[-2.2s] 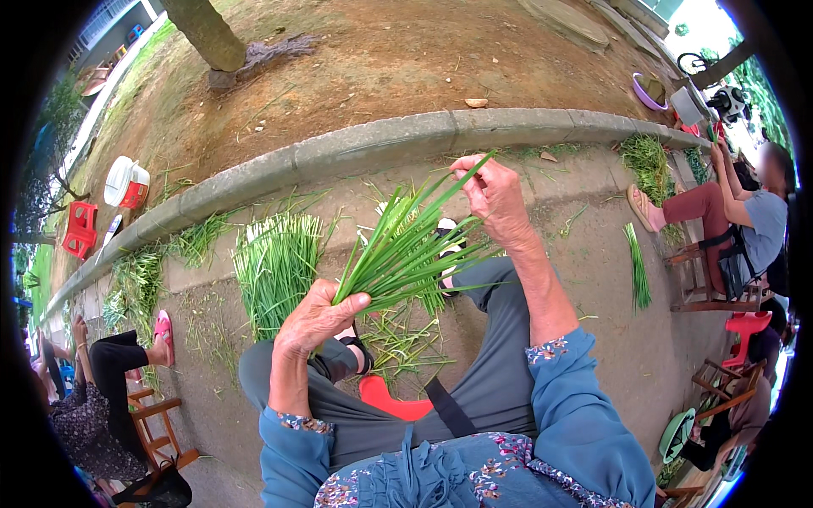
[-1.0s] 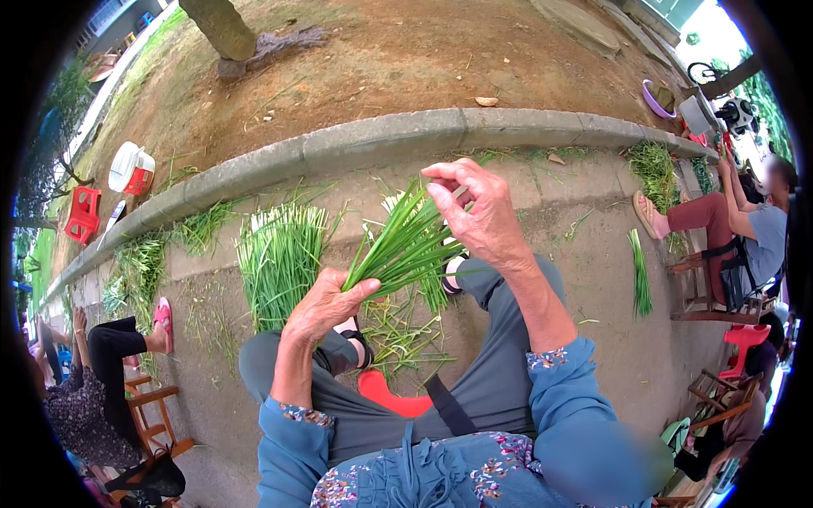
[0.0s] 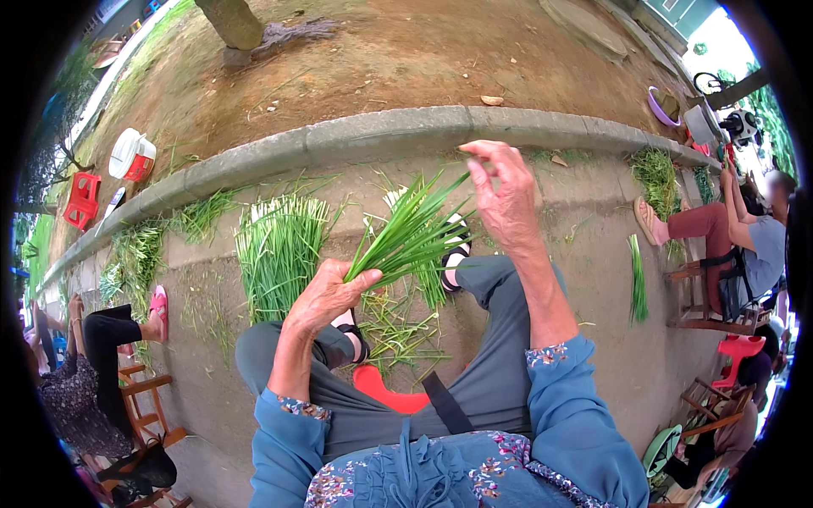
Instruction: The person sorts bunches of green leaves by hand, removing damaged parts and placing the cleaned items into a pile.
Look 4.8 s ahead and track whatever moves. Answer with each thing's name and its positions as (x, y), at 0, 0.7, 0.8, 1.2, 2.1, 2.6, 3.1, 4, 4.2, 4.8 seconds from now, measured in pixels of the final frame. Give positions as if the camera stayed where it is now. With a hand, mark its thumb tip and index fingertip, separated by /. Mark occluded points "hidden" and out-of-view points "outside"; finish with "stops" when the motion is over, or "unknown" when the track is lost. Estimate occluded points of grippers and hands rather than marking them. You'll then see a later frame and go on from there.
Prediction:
bunch of green chive leaves: (400, 239) (403, 241) (401, 242) (403, 244) (392, 224) (375, 212) (389, 225) stops
left hand: (381, 272)/(374, 294) (384, 275)/(372, 298) (383, 277)/(374, 297) (385, 277)/(377, 295) (378, 256)/(379, 280) (360, 242)/(373, 270) (372, 249)/(387, 283) (375, 253)/(383, 281) stops
right hand: (470, 165)/(469, 152) (456, 175)/(457, 169) (469, 166)/(472, 161) (441, 183)/(437, 174) (491, 155)/(488, 149) (407, 252)/(401, 246) (451, 182)/(449, 174) (442, 194)/(447, 189) (441, 193)/(447, 188) (469, 164)/(468, 160)

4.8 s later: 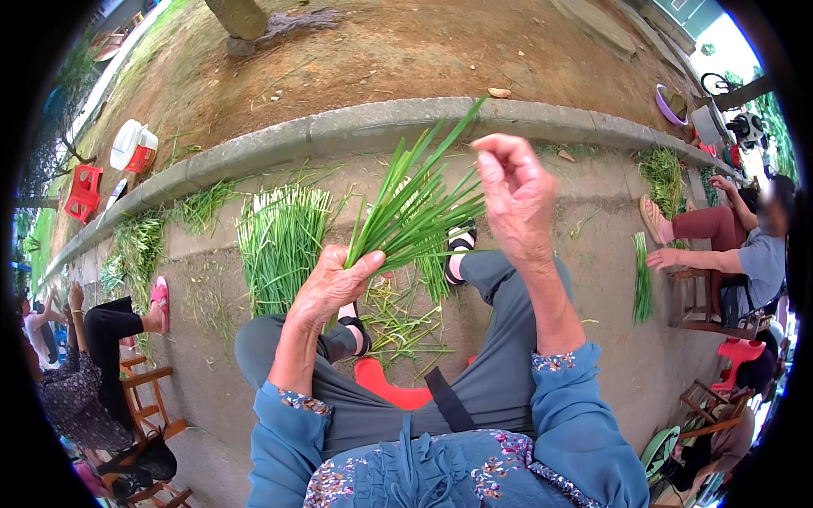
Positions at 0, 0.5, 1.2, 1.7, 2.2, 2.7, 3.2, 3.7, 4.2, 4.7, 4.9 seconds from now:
bunch of green chive leaves: (396, 222) (392, 220) (389, 220) (390, 221) (393, 220) (392, 220) (382, 220) (380, 216) (367, 214) (371, 213) (363, 204)
left hand: (383, 251)/(387, 274) (381, 248)/(385, 271) (378, 251)/(380, 268) (379, 248)/(385, 269) (382, 249)/(384, 272) (379, 252)/(381, 271) (367, 248)/(369, 273) (365, 241)/(359, 264) (357, 238)/(351, 262) (356, 238)/(347, 262) (349, 237)/(345, 251)
right hand: (479, 156)/(479, 151) (451, 186)/(448, 179) (458, 181)/(462, 179) (449, 185)/(451, 179) (448, 189)/(452, 182) (474, 168)/(470, 164) (423, 186)/(424, 180) (436, 177)/(433, 178) (492, 149)/(481, 142) (467, 144)/(462, 138) (353, 217)/(355, 205)

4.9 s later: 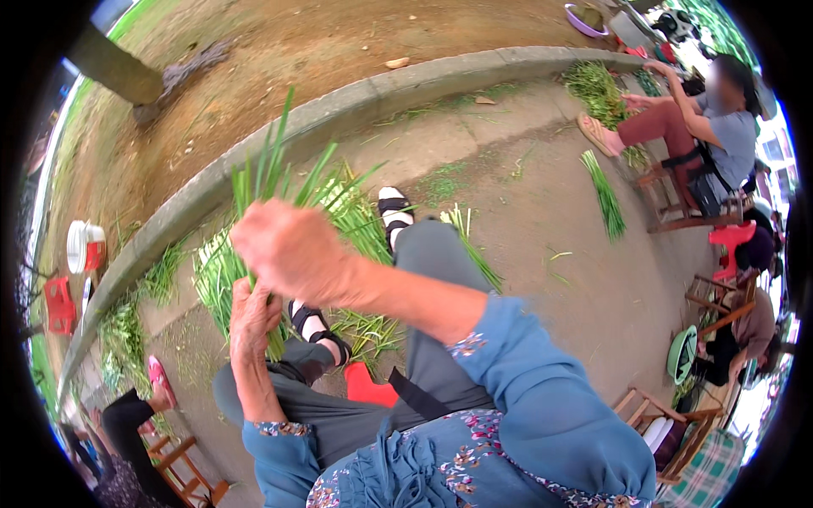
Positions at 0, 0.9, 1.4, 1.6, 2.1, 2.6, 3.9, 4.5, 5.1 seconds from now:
bunch of green chive leaves: (273, 229) (281, 238) (288, 240) (289, 241) (288, 241) (290, 245) (282, 245) (285, 244) (291, 239)
left hand: (271, 265)/(273, 278) (280, 271)/(279, 297) (286, 277)/(284, 299) (287, 275)/(284, 302) (285, 275)/(284, 304) (288, 278)/(282, 306) (286, 281)/(287, 302) (285, 276)/(287, 303) (293, 274)/(293, 299)
right hand: (252, 251)/(249, 240) (301, 167)/(299, 169) (320, 154)/(315, 153) (319, 160)/(311, 157) (327, 162)/(320, 160) (328, 178)/(320, 168) (346, 137)/(354, 143) (324, 193)/(322, 186) (329, 188)/(336, 188)

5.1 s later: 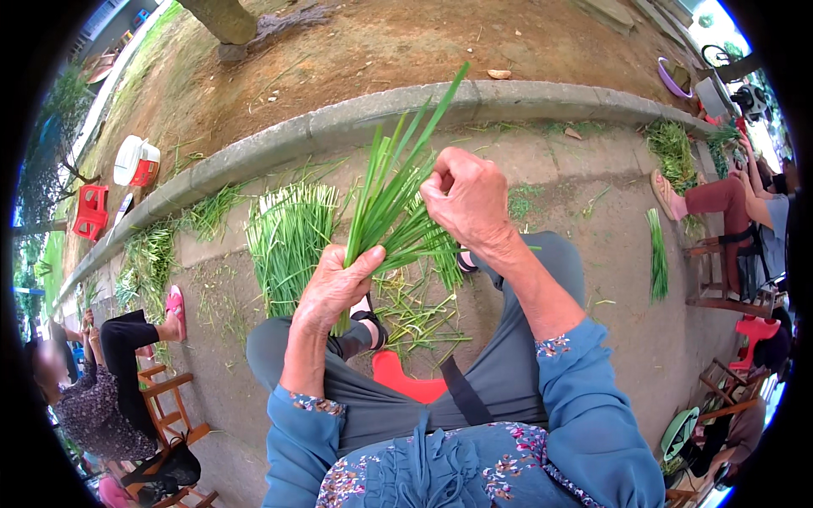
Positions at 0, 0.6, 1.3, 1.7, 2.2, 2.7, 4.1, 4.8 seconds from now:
bunch of green chive leaves: (386, 213) (377, 218) (378, 219) (383, 224) (389, 229) stops
left hand: (379, 249)/(370, 273) (370, 247)/(369, 275) (373, 250)/(370, 278) (370, 251)/(387, 277) (372, 251)/(393, 283) stops
right hand: (439, 175)/(446, 176) (436, 166)/(432, 156) (439, 176)/(440, 167) (469, 138)/(480, 137) (441, 161)/(440, 148) (438, 167)/(440, 159) (479, 138)/(486, 146) (448, 163)/(448, 155)

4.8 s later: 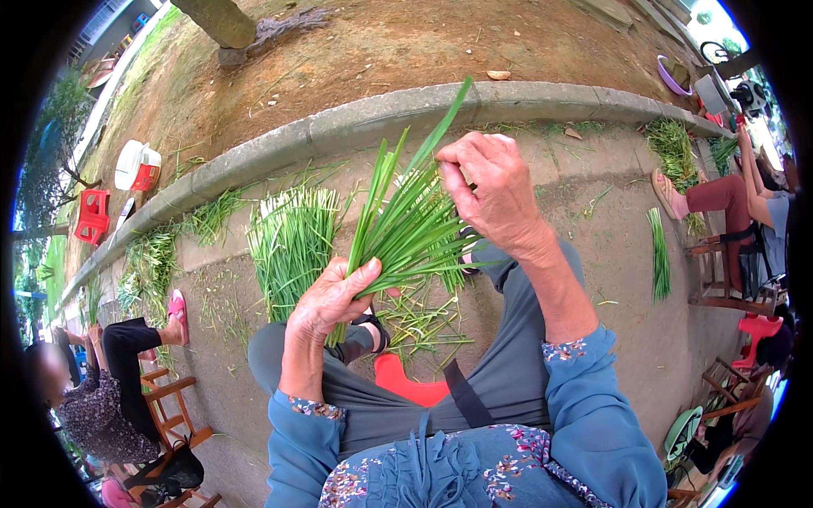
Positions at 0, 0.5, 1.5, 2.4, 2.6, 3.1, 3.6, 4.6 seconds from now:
bunch of green chive leaves: (393, 235) (399, 237) (395, 234) (403, 237) (402, 238) (405, 240) stops
left hand: (376, 260)/(393, 291) (381, 265)/(392, 285) (378, 263)/(391, 289) (382, 267)/(388, 291) (383, 265)/(389, 292) (385, 268)/(365, 303) (386, 271)/(392, 299) (391, 269)/(392, 298)
right hand: (445, 166)/(446, 158) (480, 134)/(487, 137) (458, 170)/(459, 168) (499, 134)/(500, 121) (499, 136)/(501, 128) (503, 132)/(505, 126) (482, 151)/(481, 143) (458, 154)/(453, 140)

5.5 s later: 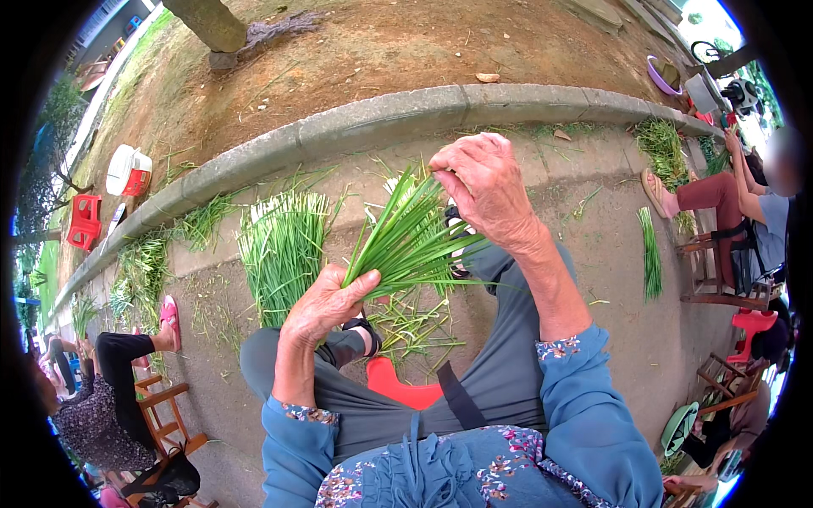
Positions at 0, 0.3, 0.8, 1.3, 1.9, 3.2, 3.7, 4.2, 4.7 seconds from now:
left hand: (380, 274)/(382, 297) (380, 274)/(383, 298) (385, 274)/(387, 298) (382, 271)/(385, 298) (385, 274)/(386, 299) (383, 271)/(380, 294) (384, 268)/(372, 287) (381, 266)/(368, 282) (381, 267)/(367, 282)
right hand: (439, 175)/(437, 166) (439, 175)/(438, 166) (446, 169)/(450, 159) (459, 152)/(460, 137) (439, 173)/(447, 166) (430, 180)/(430, 173) (459, 151)/(463, 141) (429, 186)/(430, 178) (428, 192)/(429, 185)

